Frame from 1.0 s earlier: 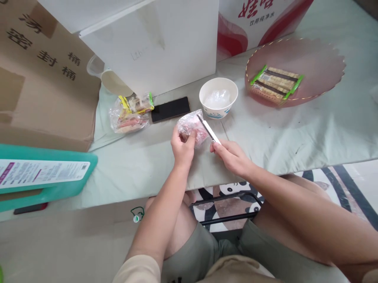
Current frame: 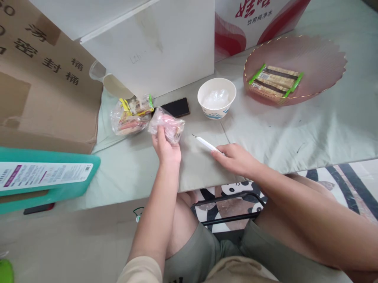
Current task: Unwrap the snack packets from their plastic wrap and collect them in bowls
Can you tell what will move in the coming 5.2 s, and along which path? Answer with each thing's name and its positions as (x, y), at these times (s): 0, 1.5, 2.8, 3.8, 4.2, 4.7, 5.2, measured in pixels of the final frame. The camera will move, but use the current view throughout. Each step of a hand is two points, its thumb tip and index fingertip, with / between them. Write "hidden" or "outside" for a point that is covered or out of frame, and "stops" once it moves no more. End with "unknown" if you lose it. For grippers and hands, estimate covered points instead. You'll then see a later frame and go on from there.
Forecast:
white utility knife: (210, 147) hidden (243, 135) stops
bunch of pink and blue-label snack packets: (168, 126) (208, 145) (206, 148) (205, 143) (208, 135) (227, 120) (291, 74)
clear plastic wrap sheet: (166, 124) (191, 137) (190, 147) (194, 163) (196, 158) (199, 155) (204, 155)
left hand: (162, 123)/(161, 124) (175, 139)/(173, 146) (189, 163)/(195, 165) (178, 159)/(170, 142) (170, 157)/(169, 142) (166, 155)/(162, 145) (170, 147)/(167, 138)
right hand: (211, 150)/(221, 161) (225, 143)/(224, 144) (203, 174)/(202, 174) (212, 149)/(203, 131) (209, 145)/(207, 127) (230, 126)/(224, 108) (279, 93)/(284, 59)

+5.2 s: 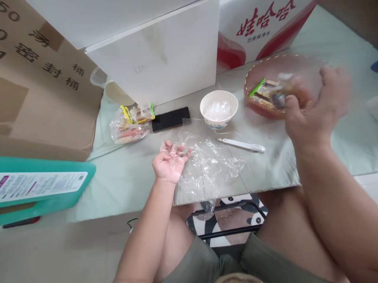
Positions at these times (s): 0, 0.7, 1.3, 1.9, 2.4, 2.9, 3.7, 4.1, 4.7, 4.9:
bunch of pink and blue-label snack packets: (291, 90) (279, 99) stops
clear plastic wrap sheet: (207, 167) (194, 167) (190, 166) (195, 171) (197, 175) (201, 174) (213, 192) (214, 184) (211, 180) (208, 179)
left hand: (171, 158)/(169, 148) (170, 161)/(168, 159) (157, 159)/(151, 154) (158, 169)/(155, 158) (155, 177)/(154, 163) (157, 175)/(154, 163) (136, 276)/(188, 199) (145, 187)/(189, 181) (190, 154)/(190, 145) (158, 174)/(172, 164)
right hand: (280, 109)/(285, 78) (210, 183)/(197, 166) (215, 184)/(205, 169) (213, 204)/(205, 173) (227, 204)/(224, 203) (228, 203)/(224, 205) (268, 184)/(263, 189) (265, 179)/(255, 180) (259, 174)/(245, 177) (263, 172)/(247, 173)

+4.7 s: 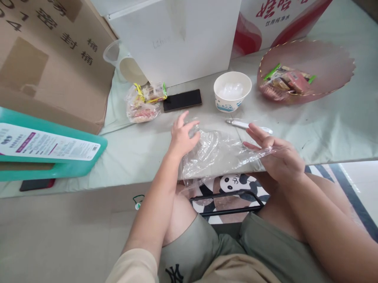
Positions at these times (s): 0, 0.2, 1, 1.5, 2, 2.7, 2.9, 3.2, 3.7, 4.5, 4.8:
clear plastic wrap sheet: (219, 154) (216, 151) (219, 145) (220, 137) (225, 137) (227, 137) (223, 138) (222, 144) (214, 149) (214, 136) (213, 138)
left hand: (198, 132)/(199, 123) (174, 137)/(184, 134) (184, 151)/(182, 144) (188, 137)/(184, 138) (190, 145)/(189, 147) (192, 150)/(182, 148) (187, 146)/(180, 148) (183, 142)/(178, 149) (187, 156)/(194, 152) (202, 143)/(201, 146) (202, 142)/(198, 137)
right hand: (266, 146)/(252, 149) (270, 143)/(255, 145) (268, 132)/(270, 137) (262, 113)/(265, 119) (263, 113)/(258, 119) (276, 110)/(279, 103) (223, 165)/(219, 144) (217, 171)/(205, 164) (221, 175)/(221, 176) (227, 146)/(226, 149) (229, 144)/(230, 132)

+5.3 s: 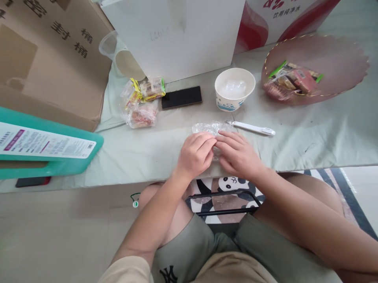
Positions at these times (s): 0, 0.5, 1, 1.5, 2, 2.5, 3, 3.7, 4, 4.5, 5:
clear plastic wrap sheet: (213, 134) (214, 139) (215, 141) (210, 139) (211, 136) (211, 135) (210, 136) (221, 133) (216, 142) (217, 144) (218, 141)
left hand: (209, 146)/(216, 139) (205, 152)/(210, 133) (204, 152)/(206, 131) (208, 163)/(210, 139) (199, 146)/(203, 143) (195, 136)/(195, 130) (196, 138)/(199, 133) (209, 139)/(218, 135) (218, 140)/(217, 143) (216, 141)/(215, 136) (216, 141)/(213, 138)
right hand: (223, 154)/(210, 145) (217, 151)/(216, 132) (229, 141)/(222, 126) (221, 157)/(217, 152) (226, 146)/(223, 143) (230, 134)/(230, 120) (216, 151)/(211, 136) (228, 131)/(222, 138) (220, 142)/(220, 140) (220, 142)/(219, 137) (223, 139)/(225, 134)

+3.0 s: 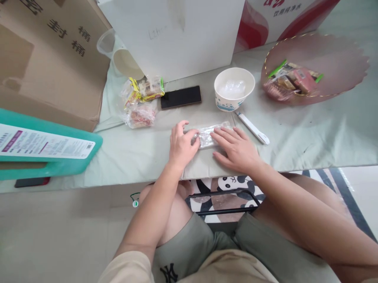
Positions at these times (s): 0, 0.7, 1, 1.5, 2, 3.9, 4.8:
clear plastic wrap sheet: (210, 136) (221, 134) (215, 143) (217, 145) (217, 141) (227, 95) (231, 90)
left hand: (196, 138)/(198, 133) (209, 140)/(218, 136) (218, 141)/(217, 143) (216, 141)/(214, 136) (216, 141)/(212, 138) (236, 89)/(236, 83) (146, 122)/(141, 120)
right hand: (215, 152)/(210, 136) (228, 132)/(222, 138) (219, 143)/(220, 140) (220, 143)/(218, 137) (223, 140)/(225, 134) (222, 131)/(219, 131) (209, 140)/(208, 142)

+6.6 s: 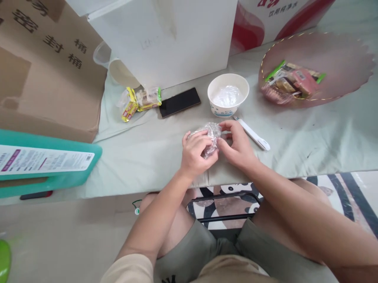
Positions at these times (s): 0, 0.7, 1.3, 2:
white utility knife: (253, 134) (253, 134) (246, 128) (213, 136)
plastic-wrapped pink snack bundle: (207, 138) (201, 138) (196, 131) (200, 131)
left hand: (216, 151)/(213, 148) (203, 144)/(195, 130) (195, 133)/(193, 130) (204, 131)/(192, 129)
right hand: (219, 140)/(219, 127) (210, 145)/(210, 144) (240, 127)/(243, 120) (212, 142)/(213, 139)

